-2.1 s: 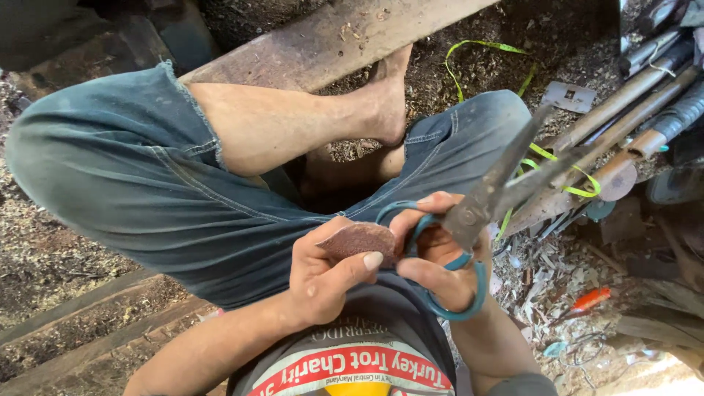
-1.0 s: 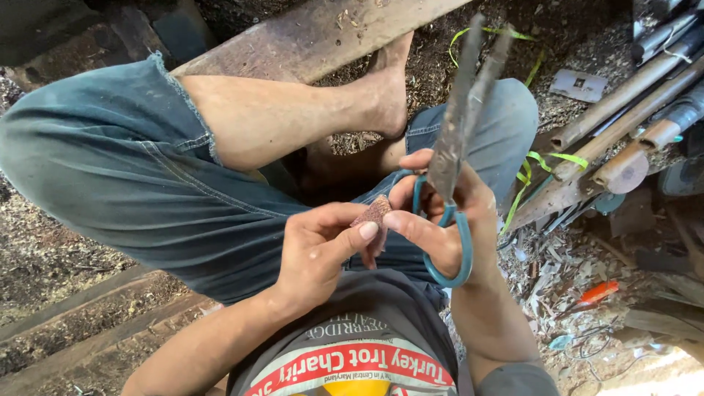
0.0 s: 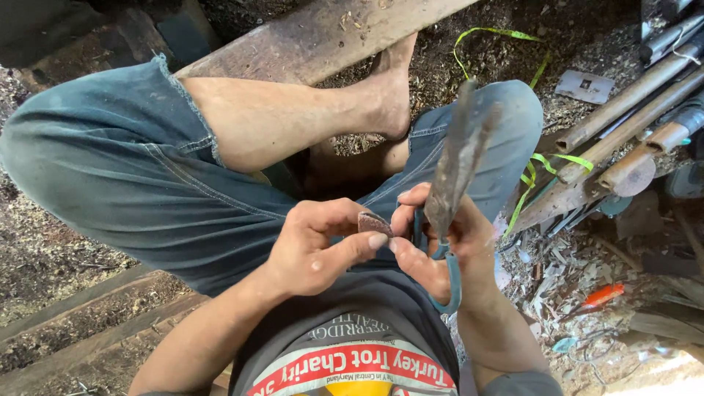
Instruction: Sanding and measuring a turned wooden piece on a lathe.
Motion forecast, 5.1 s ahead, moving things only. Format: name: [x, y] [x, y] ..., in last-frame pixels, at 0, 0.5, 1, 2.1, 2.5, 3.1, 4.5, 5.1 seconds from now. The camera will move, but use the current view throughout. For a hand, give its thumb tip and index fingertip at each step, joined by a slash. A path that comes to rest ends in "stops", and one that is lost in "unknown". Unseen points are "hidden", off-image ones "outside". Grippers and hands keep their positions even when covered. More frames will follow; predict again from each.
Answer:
large scissors with teal handles: [442, 209] [430, 236] [414, 256] [409, 280] [409, 273] [404, 286] [404, 290] [402, 283]
small piece of reddish-brown sandpaper: [374, 225] [366, 217] [372, 228] [359, 273] [356, 270] [359, 278] [362, 276] [367, 276]
left hand: [373, 235]/[377, 233] [367, 231]/[375, 230] [373, 243]/[381, 238] [360, 280]/[371, 267] [360, 278]/[371, 264] [369, 284]/[373, 270] [368, 302]/[371, 277] [382, 290]/[381, 276]
right hand: [395, 242]/[411, 196] [424, 315]/[418, 206] [408, 330]/[407, 224] [398, 329]/[411, 243] [396, 344]/[405, 229] [392, 340]/[406, 245] [387, 341]/[407, 251] [383, 332]/[401, 236]

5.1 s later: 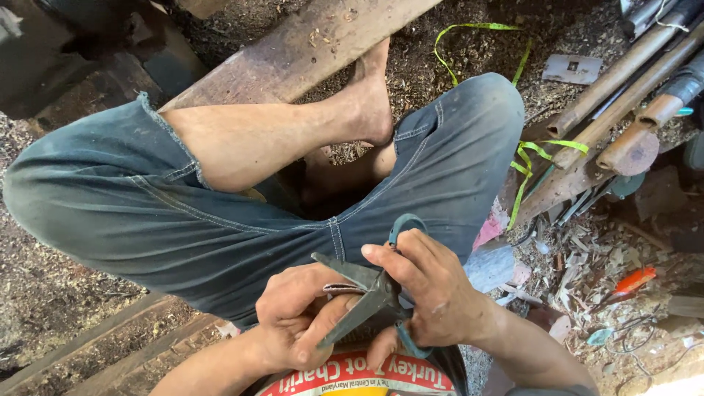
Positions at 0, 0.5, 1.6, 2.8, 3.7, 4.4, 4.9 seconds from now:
large scissors with teal handles: [381, 291] [382, 294] [389, 300] [422, 224] [467, 198] [462, 186] [615, 164]
small piece of reddish-brown sandpaper: [342, 289] [339, 288] [356, 302] [364, 278] [377, 221] [375, 222] [357, 226]
left hand: [358, 301]/[355, 288] [351, 303]/[350, 293] [359, 318]/[362, 308] [349, 283]/[361, 292] [324, 220]/[351, 217] [353, 232]/[355, 234] [336, 233]/[334, 235]
right hand: [369, 342]/[371, 246] [370, 352]/[374, 253] [383, 363]/[381, 264] [376, 281]/[384, 218] [403, 231]/[433, 179] [426, 227]/[428, 175] [594, 159]/[622, 157]

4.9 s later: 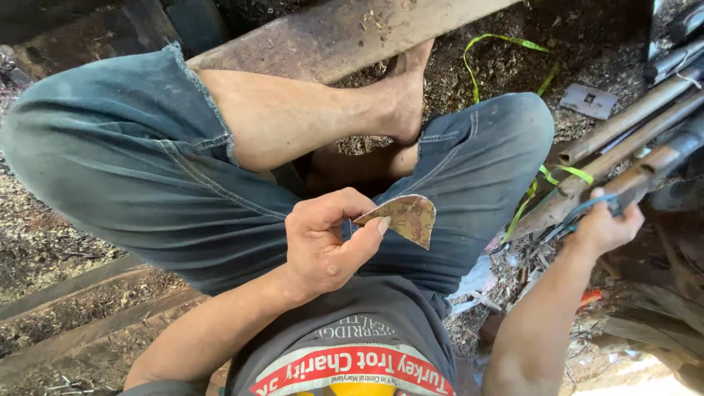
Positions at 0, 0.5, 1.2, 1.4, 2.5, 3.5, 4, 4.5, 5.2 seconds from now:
small piece of reddish-brown sandpaper: [405, 217] [380, 194] outside outside hidden outside outside outside outside
left hand: [380, 220]/[378, 222] [363, 198]/[362, 190] outside outside outside outside outside outside outside
right hand: [597, 190]/[623, 193] [553, 205]/[559, 206] [530, 1]/outside outside unknown

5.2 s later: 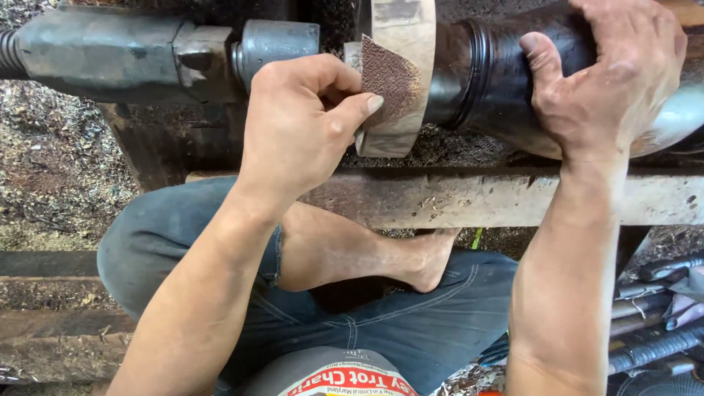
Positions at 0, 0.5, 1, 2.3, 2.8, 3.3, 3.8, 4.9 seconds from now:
large scissors with teal handles: hidden hidden hidden hidden hidden hidden [512, 350] [489, 339]
small piece of reddish-brown sandpaper: [388, 79] [401, 91] [405, 131] [422, 71] [518, 321] outside outside outside
dark glossy turned wooden piece with pale end: [572, 79] [594, 81] [617, 87] [610, 103] outside stops
left hand: [375, 96]/[364, 93] [391, 106]/[381, 113] [387, 140]/[379, 140] [407, 92]/[406, 94] [489, 316]/[497, 297] outside outside outside
right hand: [537, 64]/[578, 29] [554, 67]/[590, 34] [544, 78]/[590, 63] [596, 43]/[621, 31] [535, 350]/[532, 311] outside [455, 351]/[479, 353] [466, 343]/[494, 342]

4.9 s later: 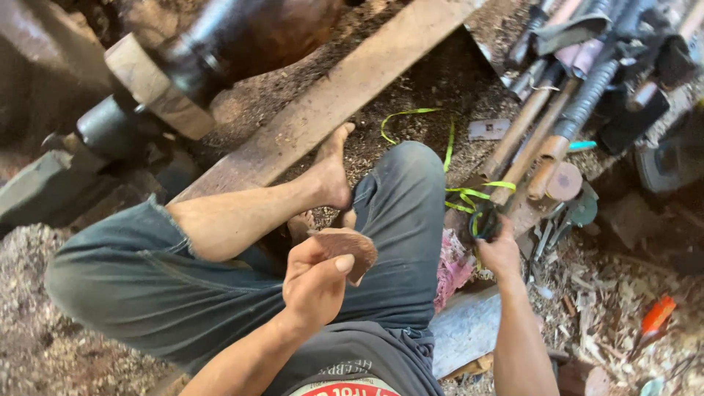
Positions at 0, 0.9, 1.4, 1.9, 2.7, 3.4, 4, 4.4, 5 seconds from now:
large scissors with teal handles: [485, 215] [446, 297] [387, 306] [390, 315] [390, 316] [391, 308] [389, 313] [397, 302] [385, 307]
small piece of reddish-brown sandpaper: [348, 251] [360, 275] [349, 296] [352, 301] [346, 307] [350, 311] [344, 311] [353, 308] [353, 305]
left hand: [341, 262]/[355, 242] [367, 285]/[373, 290] [365, 310]/[368, 305] [368, 313]/[369, 307] [361, 318]/[362, 312] [367, 324]/[363, 313] [359, 328]/[363, 314] [362, 322]/[367, 318] [364, 321]/[370, 311]
right hand: [478, 237]/[500, 215] [438, 327]/[430, 262] [376, 377]/[378, 266] [380, 390]/[382, 281] [388, 365]/[390, 289] [393, 379]/[377, 274] [394, 373]/[389, 290] [415, 378]/[380, 272] [402, 391]/[370, 274]

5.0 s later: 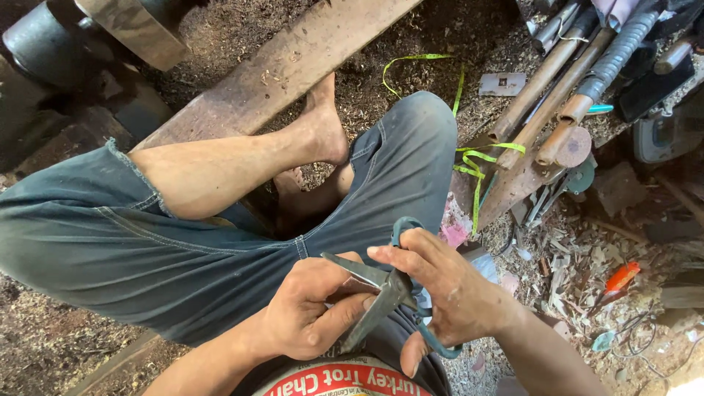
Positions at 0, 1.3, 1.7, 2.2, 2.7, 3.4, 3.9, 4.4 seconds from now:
large scissors with teal handles: [394, 288] [489, 192] [481, 197] stops
small piece of reddish-brown sandpaper: [357, 285] [369, 254] [387, 268] [404, 303] [456, 326] [516, 364] [570, 336] [512, 325]
left hand: [369, 303]/[376, 292] [354, 253]/[376, 250] [379, 291]/[381, 269] [390, 301]/[393, 298] [439, 325]/[444, 328] [516, 355]/[556, 362] [565, 335]/[555, 336] [489, 321]/[481, 319]
right hand: [406, 378]/[377, 250] [479, 206]/[506, 197] [409, 298]/[416, 276] [409, 325]/[420, 302] [484, 358]/[491, 368] [536, 381]/[519, 386] [584, 348]/[579, 338] [541, 338]/[537, 340]

